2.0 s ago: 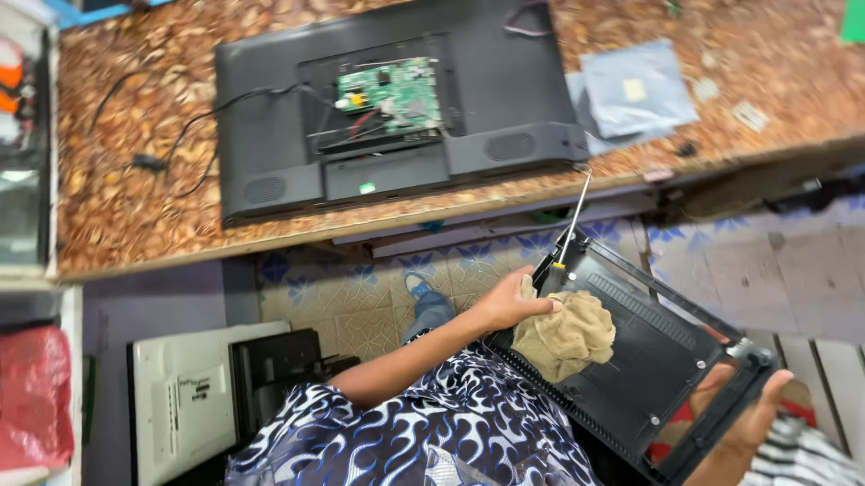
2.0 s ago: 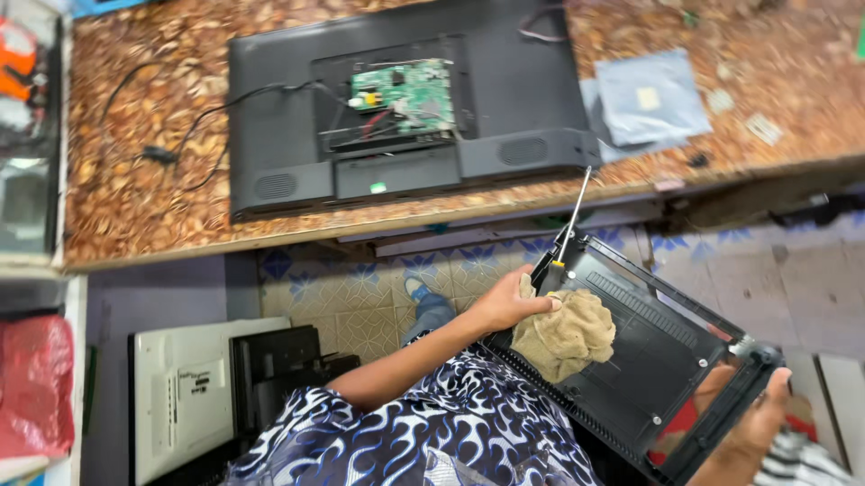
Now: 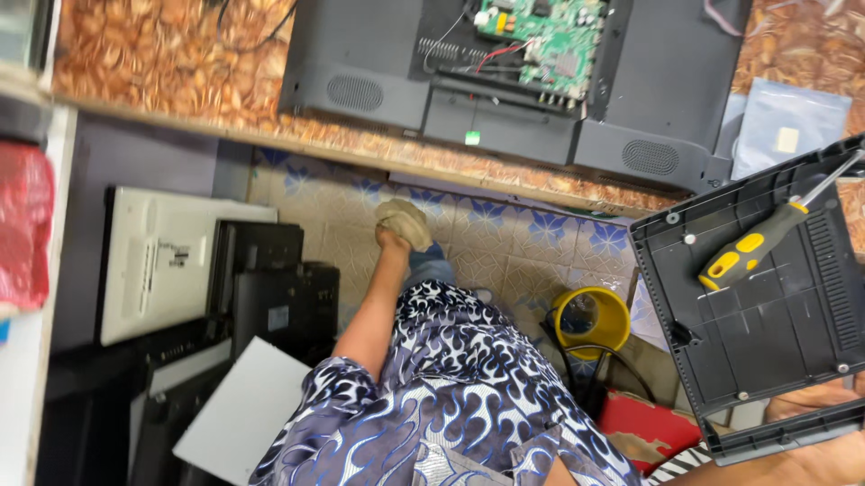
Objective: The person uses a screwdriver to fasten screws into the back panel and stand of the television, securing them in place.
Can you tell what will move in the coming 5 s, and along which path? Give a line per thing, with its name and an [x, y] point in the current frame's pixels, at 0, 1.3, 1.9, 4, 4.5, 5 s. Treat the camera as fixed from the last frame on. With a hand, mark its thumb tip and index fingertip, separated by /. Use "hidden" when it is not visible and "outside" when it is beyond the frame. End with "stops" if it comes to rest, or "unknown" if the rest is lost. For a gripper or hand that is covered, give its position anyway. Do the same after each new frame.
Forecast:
black plastic TV back cover: [764, 304] [667, 115] hidden hidden hidden outside
yellow and black screwdriver: [776, 227] [618, 12] outside outside outside outside
left hand: [383, 216]/[394, 201] [659, 47]/outside outside outside outside outside
right hand: [836, 379]/[851, 370] [775, 170]/[757, 156] unknown

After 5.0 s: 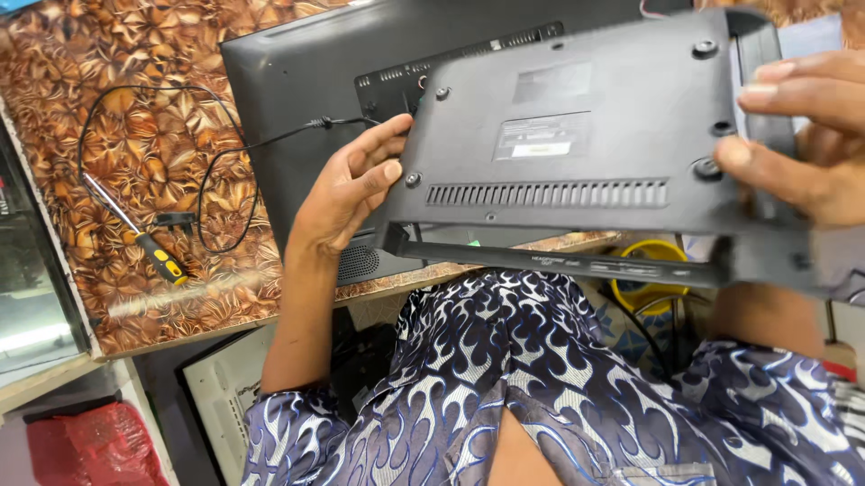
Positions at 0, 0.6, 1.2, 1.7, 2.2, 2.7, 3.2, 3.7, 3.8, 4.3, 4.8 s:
black plastic TV back cover: [574, 142] [476, 111] [485, 113] [499, 116] [499, 122] [530, 98] [510, 104] [517, 89] [521, 85] stops
black power cord with plug: [245, 149] [245, 149] [245, 149] [243, 148] [247, 174] [247, 201] [255, 218] [254, 220] [253, 221] [247, 227] [248, 228]
left hand: [398, 167]/[409, 121] [392, 170]/[351, 116] [388, 154]/[367, 114] [325, 132]/[321, 101] [314, 139]/[314, 128] [349, 164]/[352, 157] [385, 174]/[392, 168] [384, 171]/[392, 161] [381, 170]/[394, 160] [386, 177]/[387, 166] [389, 179]/[381, 172]
right hand: [721, 140]/[735, 149] [613, 115]/[599, 73] [602, 105]/[596, 70] [593, 95]/[597, 78] [604, 96]/[607, 80] [624, 89]/[606, 60] [617, 84]/[603, 61] [627, 75]/[617, 53] [628, 69]/[615, 49] [626, 59]/[609, 36] [624, 60]/[607, 39]

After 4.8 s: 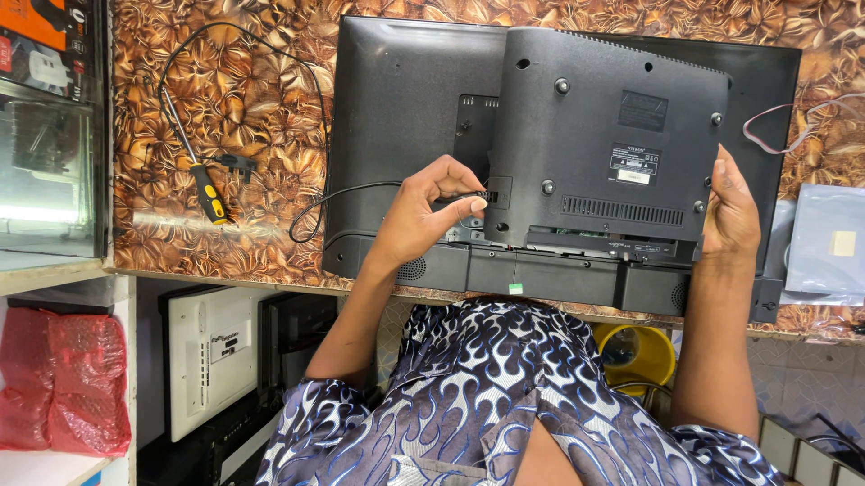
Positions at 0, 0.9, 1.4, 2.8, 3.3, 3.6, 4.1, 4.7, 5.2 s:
black plastic TV back cover: [608, 143] [595, 159] [583, 163] [658, 143] [635, 132] [633, 108] [620, 100] [626, 96] [618, 98]
black power cord with plug: [324, 198] [327, 194] [329, 188] [323, 209] [321, 192] [317, 206] [311, 214] stops
left hand: [484, 203]/[477, 193] [491, 208]/[479, 172] [480, 203]/[482, 176] [443, 213]/[439, 193] [503, 206]/[489, 187] [505, 193]/[500, 176] [501, 197]/[497, 175] [503, 198]/[501, 175] [500, 199]/[496, 180]
right hand: [717, 163]/[705, 137] [712, 165]/[719, 142] [695, 166]/[703, 145] [717, 172]/[726, 139] [715, 148]/[714, 112] [720, 125]/[711, 103] [709, 118]/[699, 99] [697, 120]/[693, 89] [701, 117]/[690, 97]

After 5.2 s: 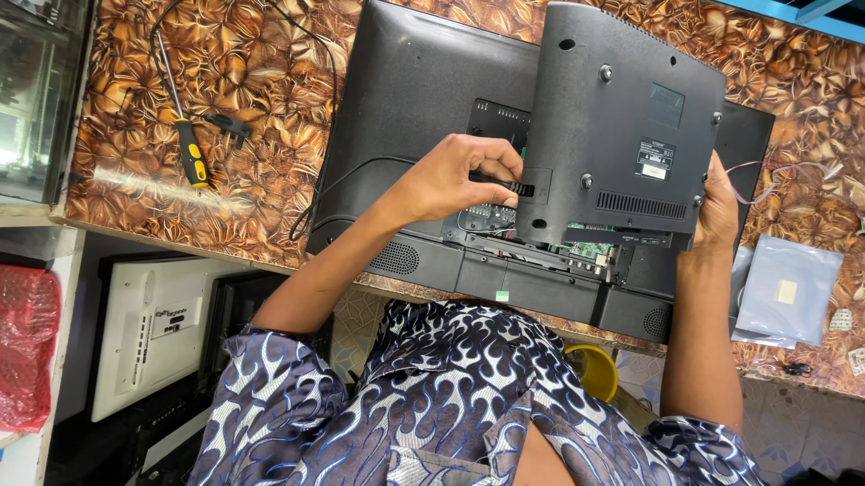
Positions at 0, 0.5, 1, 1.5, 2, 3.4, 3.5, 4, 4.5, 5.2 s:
black plastic TV back cover: [624, 128] [607, 141] [589, 166] [575, 177] [564, 185] [562, 196] [565, 188] [561, 183] [558, 183] [563, 189]
black power cord with plug: [322, 190] [321, 178] [326, 162] [329, 149] [328, 157] stops
left hand: [519, 203]/[517, 183] [526, 198]/[506, 171] [499, 202]/[483, 179] [480, 206]/[478, 178] [469, 197]/[461, 184] [490, 213]/[471, 176] [488, 215]/[470, 176] [482, 202]/[459, 170] [485, 200]/[462, 170] [549, 296]/[575, 285]
right hand: [697, 158]/[689, 138] [699, 157]/[692, 135] [690, 177]/[698, 157] [676, 188]/[686, 167] [669, 211]/[679, 194] [658, 217]/[663, 198] [657, 218]/[663, 199] [652, 214]/[659, 196] [650, 215]/[658, 197] [624, 272]/[628, 262]

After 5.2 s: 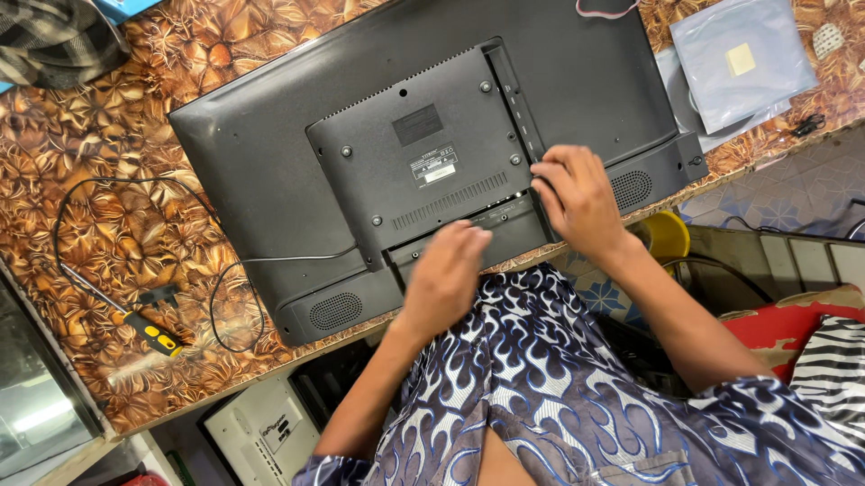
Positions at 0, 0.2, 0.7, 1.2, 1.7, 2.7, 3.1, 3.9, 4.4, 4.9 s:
black plastic TV back cover: [424, 151] [424, 152] [424, 153] [436, 155] [442, 153] [432, 146] [424, 151] [421, 149] [426, 152] [421, 160]
left hand: [476, 255]/[488, 232] [513, 260]/[521, 215] [520, 256]/[525, 220] [533, 258]/[524, 224] [531, 263]/[524, 230] [530, 252]/[519, 225] [408, 252]/[412, 244] [380, 265]/[348, 234] [383, 263]/[349, 231] [357, 254]/[351, 247]
right hand: [533, 182]/[532, 169] [528, 215]/[533, 183] [522, 218]/[525, 203] [532, 207]/[539, 209] [537, 207]/[547, 211] [529, 202]/[534, 203] [524, 202]/[530, 201] [407, 252]/[409, 247] [404, 242]/[411, 244] [405, 241]/[390, 236]

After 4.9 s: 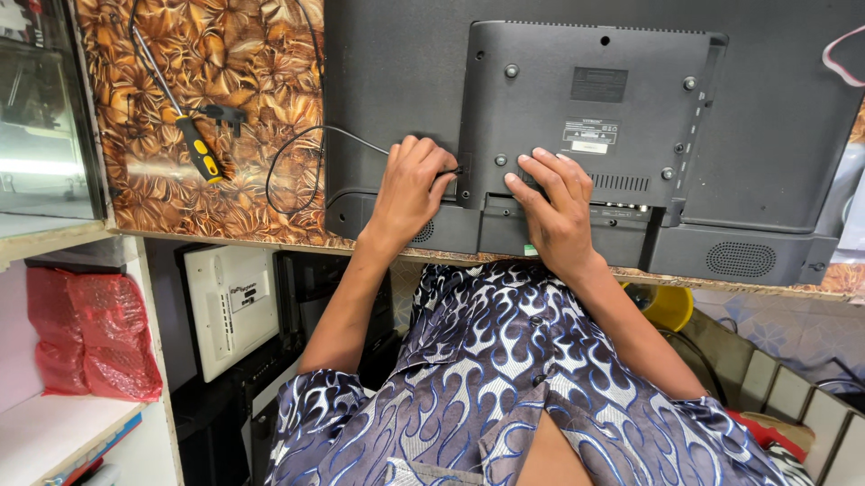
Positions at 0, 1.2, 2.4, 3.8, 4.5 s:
black plastic TV back cover: [589, 119] [554, 99] [532, 93] [550, 93] [575, 111]
black power cord with plug: [323, 127] [328, 154] [330, 151] [325, 153] [320, 185]
left hand: [452, 177]/[453, 168] [466, 164]/[462, 175] [465, 167]/[454, 170] [465, 148]/[472, 156] [469, 171]/[455, 163]
right hand: [517, 191]/[508, 178] [512, 182]/[509, 182] [506, 182]/[506, 184] [509, 174]/[508, 176] [655, 192]/[694, 173]

